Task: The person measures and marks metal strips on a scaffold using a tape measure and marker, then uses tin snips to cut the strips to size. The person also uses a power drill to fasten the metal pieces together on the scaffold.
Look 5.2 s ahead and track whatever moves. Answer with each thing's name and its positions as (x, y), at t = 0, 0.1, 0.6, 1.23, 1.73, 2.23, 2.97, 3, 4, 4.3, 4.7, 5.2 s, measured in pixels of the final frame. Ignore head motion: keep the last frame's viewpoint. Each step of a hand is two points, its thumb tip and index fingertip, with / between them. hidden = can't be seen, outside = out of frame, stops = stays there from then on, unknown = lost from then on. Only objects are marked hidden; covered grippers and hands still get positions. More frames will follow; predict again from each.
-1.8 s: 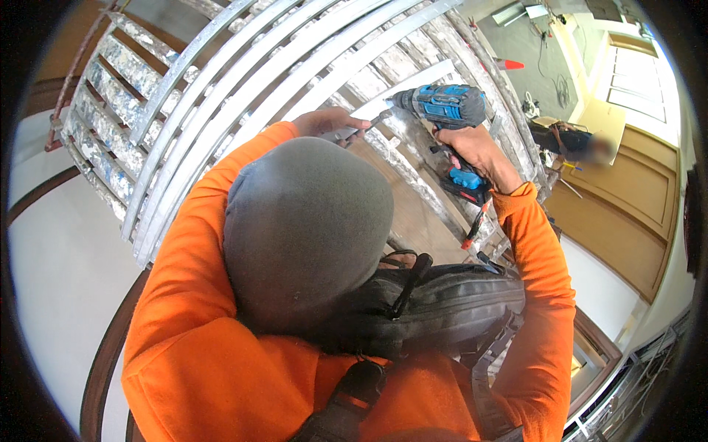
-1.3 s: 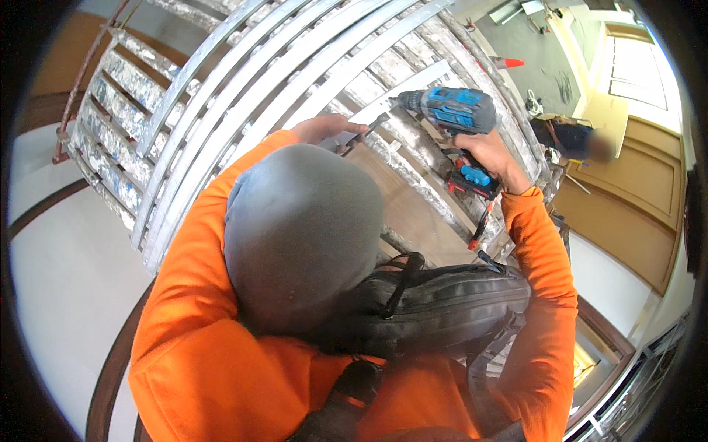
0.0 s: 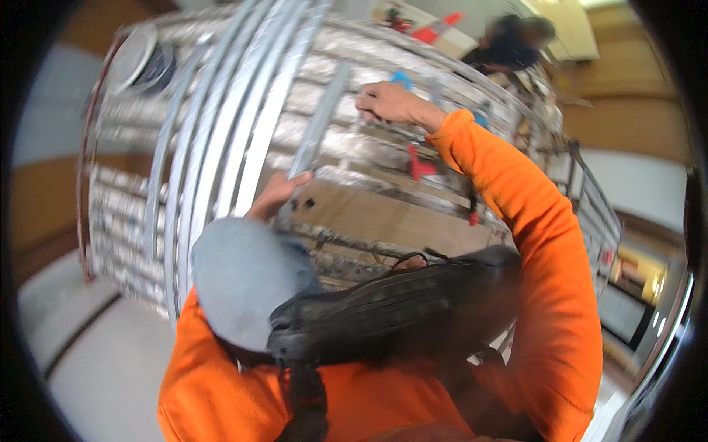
silver metal channel strip: (306, 155) (311, 153) (320, 150) (314, 150) (285, 136) (256, 102) outside outside (338, 33) (275, 49) (214, 39) (177, 24)
dark long-handled pincers: hidden hidden hidden hidden hidden (310, 26) outside outside outside (445, 10) (412, 43) (380, 83)
left hand: (310, 175)/(303, 187) (314, 174)/(308, 184) (321, 177)/(316, 180) (317, 177)/(308, 185) (292, 156)/(290, 166) outside/(290, 5) outside outside outside unknown
right hand: (358, 104)/(367, 112) (331, 118)/(341, 131) (323, 146)/(325, 154) (180, 59)/(198, 53) (304, 47)/(305, 43) (325, 57)/(312, 4) outside outside outside outside (397, 51)/(383, 53) (380, 86)/(354, 85)

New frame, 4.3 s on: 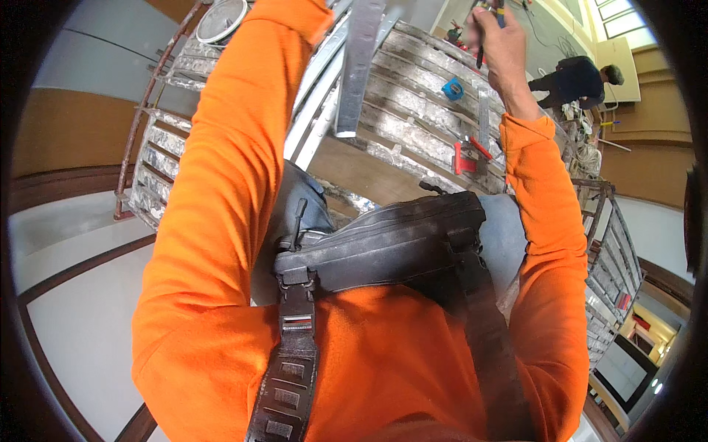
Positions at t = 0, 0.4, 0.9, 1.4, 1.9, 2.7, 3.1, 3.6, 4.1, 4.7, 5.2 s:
silver metal channel strip: (363, 33) (310, 17) outside outside outside outside outside outside outside outside outside
dark long-handled pincers: (487, 22) (463, 45) (439, 65) (457, 59) (457, 99) (452, 73) (444, 74) (439, 83) (439, 98) (433, 97) (427, 91)
right hand: (482, 9)/(477, 11) (453, 50)/(442, 52) (439, 68)/(419, 69) (456, 68)/(436, 62) (461, 106)/(449, 91) (465, 98)/(459, 77) (457, 92)/(460, 92) (444, 96)/(453, 99) (451, 114)/(455, 114) (451, 116)/(452, 111) (446, 107)/(449, 104)

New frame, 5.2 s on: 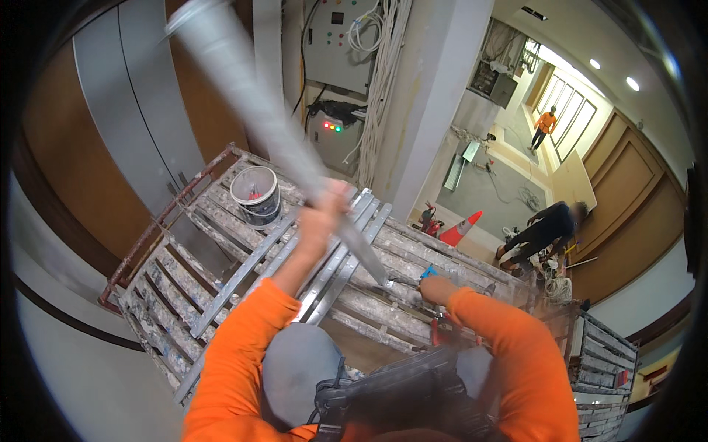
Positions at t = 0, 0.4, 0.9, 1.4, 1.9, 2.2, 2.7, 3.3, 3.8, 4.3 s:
silver metal channel strip: (301, 168) (261, 224) (257, 226) (249, 227) (235, 231) (245, 242) (245, 255) (236, 259) (258, 270) (194, 281)
dark long-handled pincers: (408, 282) (412, 275) (406, 281) (403, 285) (378, 291) (389, 286) (391, 290) (383, 290) (386, 297) (363, 239)
left hand: (310, 186)/(311, 190) (205, 180)/(214, 186) (187, 175)/(198, 176) (187, 177)/(198, 177) (188, 187)/(198, 191) (219, 208)/(225, 216) (204, 220)/(210, 224) (189, 223)/(196, 230) (176, 220)/(185, 221) (148, 258)/(157, 258)
right hand: (423, 293)/(425, 291) (422, 287)/(421, 284) (410, 290)/(409, 288) (403, 294)/(403, 292) (397, 299)/(391, 296) (410, 292)/(410, 290) (410, 297)/(409, 294) (399, 294)/(398, 293) (387, 298)/(385, 295) (362, 247)/(372, 256)

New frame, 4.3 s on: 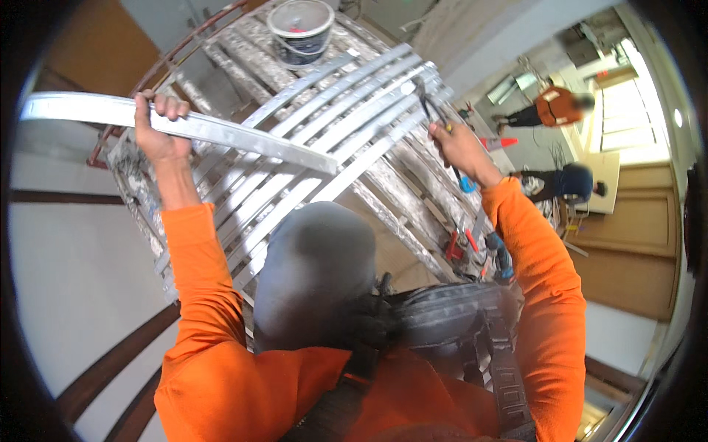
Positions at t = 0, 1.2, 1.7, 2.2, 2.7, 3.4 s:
silver metal channel strip: (197, 126) (189, 191) (235, 163) (258, 156) (274, 160) (251, 147)
dark long-handled pincers: (434, 116) (398, 147) (410, 216) (431, 189) (424, 191) (424, 191)
left hand: (136, 101)/(149, 98) (124, 173)/(134, 171) (143, 130)/(154, 141) (165, 127)/(177, 133) (183, 123)/(193, 129) (112, 74)/(121, 87)
right hand: (429, 125)/(435, 139) (400, 160)/(397, 156) (420, 233)/(408, 221) (439, 205)/(439, 189) (426, 205)/(436, 198) (474, 190)/(476, 172)

